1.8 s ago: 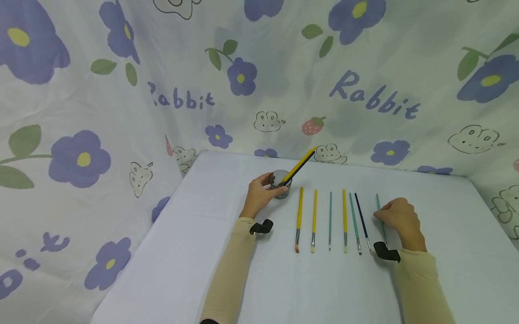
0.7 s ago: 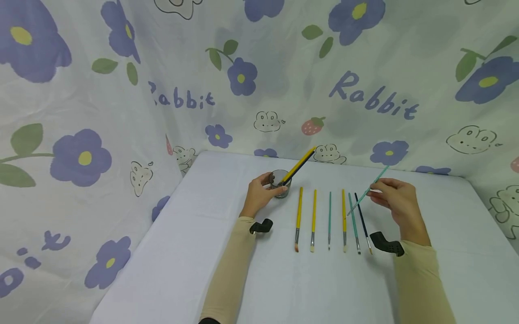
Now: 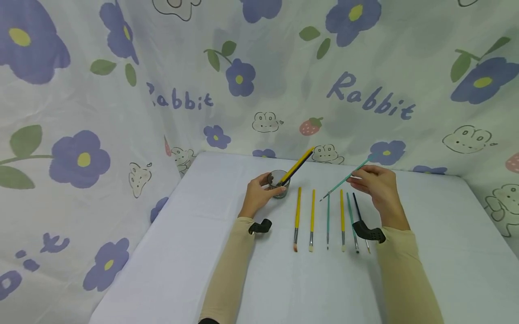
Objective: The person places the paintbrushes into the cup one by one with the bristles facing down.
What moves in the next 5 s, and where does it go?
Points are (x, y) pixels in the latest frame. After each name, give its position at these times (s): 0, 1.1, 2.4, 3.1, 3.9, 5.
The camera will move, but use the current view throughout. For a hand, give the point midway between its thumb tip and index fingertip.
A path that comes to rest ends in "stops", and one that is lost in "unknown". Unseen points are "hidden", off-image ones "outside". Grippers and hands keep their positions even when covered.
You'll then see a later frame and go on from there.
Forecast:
thin teal paintbrush: (346, 178) (317, 163) (297, 170) stops
right hand: (349, 170) (315, 158) (294, 165) (294, 166) (324, 168) (358, 190)

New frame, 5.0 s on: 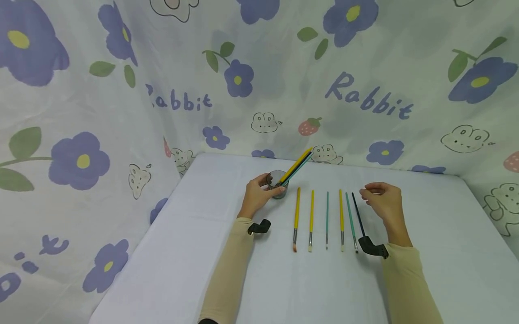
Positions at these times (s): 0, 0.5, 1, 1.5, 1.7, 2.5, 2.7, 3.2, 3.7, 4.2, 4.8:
dark blue paintbrush: (360, 221) (360, 221) (360, 222) (363, 224) (363, 224) (358, 208) (354, 202) (343, 185) (332, 172) (322, 163) (309, 163)
right hand: (357, 190) (356, 199) (353, 208) (353, 215) (353, 216) (357, 195) (355, 191) (345, 178) (334, 167) (322, 159) (309, 158)

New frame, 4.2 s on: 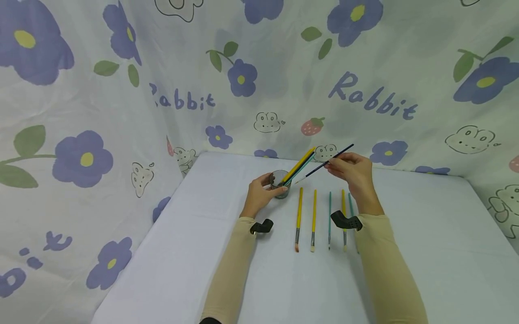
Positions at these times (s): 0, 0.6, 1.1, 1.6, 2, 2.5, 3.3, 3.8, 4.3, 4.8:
dark blue paintbrush: (325, 163) (312, 163) (306, 166) (301, 168) (298, 171) stops
right hand: (325, 159) (312, 158) (304, 160) (300, 163) (297, 166) (296, 167) (335, 169) (353, 181) (353, 192) (347, 204)

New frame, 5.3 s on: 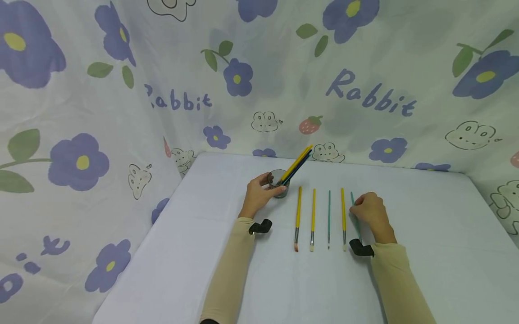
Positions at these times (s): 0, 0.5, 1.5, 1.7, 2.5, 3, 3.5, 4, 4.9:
teal paintbrush with dark bristles: (357, 222) (357, 222) (356, 210) (354, 206) (339, 182) (328, 170) (317, 164) (306, 162) (298, 166)
right hand: (348, 210) (348, 212) (356, 195) (356, 191) (344, 173) (332, 163) (320, 158) (308, 156) (296, 158)

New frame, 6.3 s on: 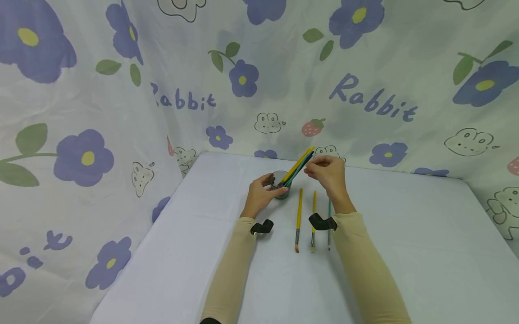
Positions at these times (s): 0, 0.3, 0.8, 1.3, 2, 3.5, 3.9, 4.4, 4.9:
right hand: (301, 164) (313, 165) (335, 172) (343, 184) (341, 198) (335, 214) (336, 215) (335, 217) (336, 207)

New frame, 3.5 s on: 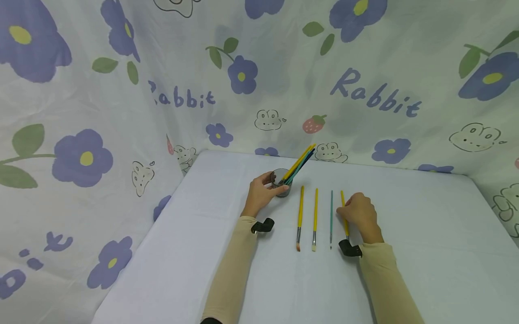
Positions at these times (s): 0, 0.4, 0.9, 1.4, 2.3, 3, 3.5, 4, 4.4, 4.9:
yellow paintbrush: (345, 221) (345, 222) (346, 222) (345, 216) (338, 192) (329, 172) (319, 166) (312, 164) (307, 164) (302, 165)
right hand: (337, 212) (337, 213) (337, 215) (338, 205) (338, 183) (329, 166) (320, 161) (312, 158) (306, 159) (300, 161)

